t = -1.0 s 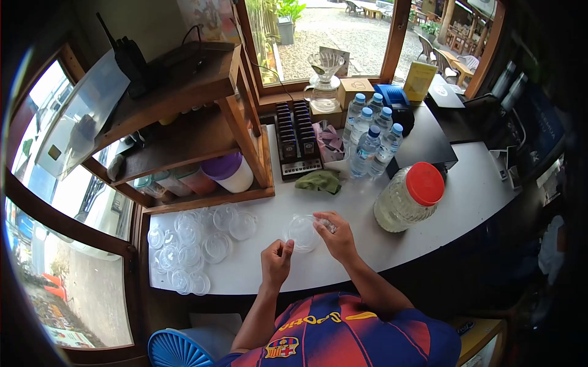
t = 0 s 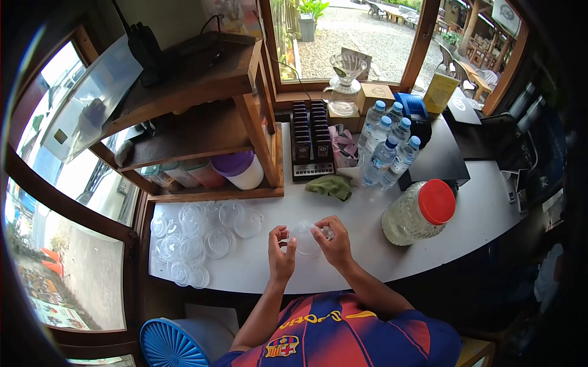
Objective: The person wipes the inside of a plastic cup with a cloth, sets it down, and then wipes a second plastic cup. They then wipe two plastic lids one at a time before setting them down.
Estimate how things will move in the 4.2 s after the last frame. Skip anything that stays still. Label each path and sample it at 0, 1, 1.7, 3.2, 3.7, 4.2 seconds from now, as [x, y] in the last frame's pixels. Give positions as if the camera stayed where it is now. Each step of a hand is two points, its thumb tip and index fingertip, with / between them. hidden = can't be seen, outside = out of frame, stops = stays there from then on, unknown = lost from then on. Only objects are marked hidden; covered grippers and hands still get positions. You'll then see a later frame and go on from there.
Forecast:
clear plastic lid: [248, 223] [248, 223] [248, 223] [251, 223] [278, 251] [283, 286]
small crumpled white cloth: [324, 232] [326, 229] [323, 229] [346, 234] [336, 244] [341, 244]
left hand: [293, 238]/[287, 229] [300, 235]/[295, 227] [297, 236]/[294, 223] [261, 234]/[246, 216] [289, 261]/[272, 240] [304, 290]/[273, 275]
right hand: [314, 230]/[319, 228] [317, 229]/[320, 225] [317, 230]/[320, 226] [350, 235]/[350, 227] [345, 239]/[340, 238] [351, 245]/[342, 237]

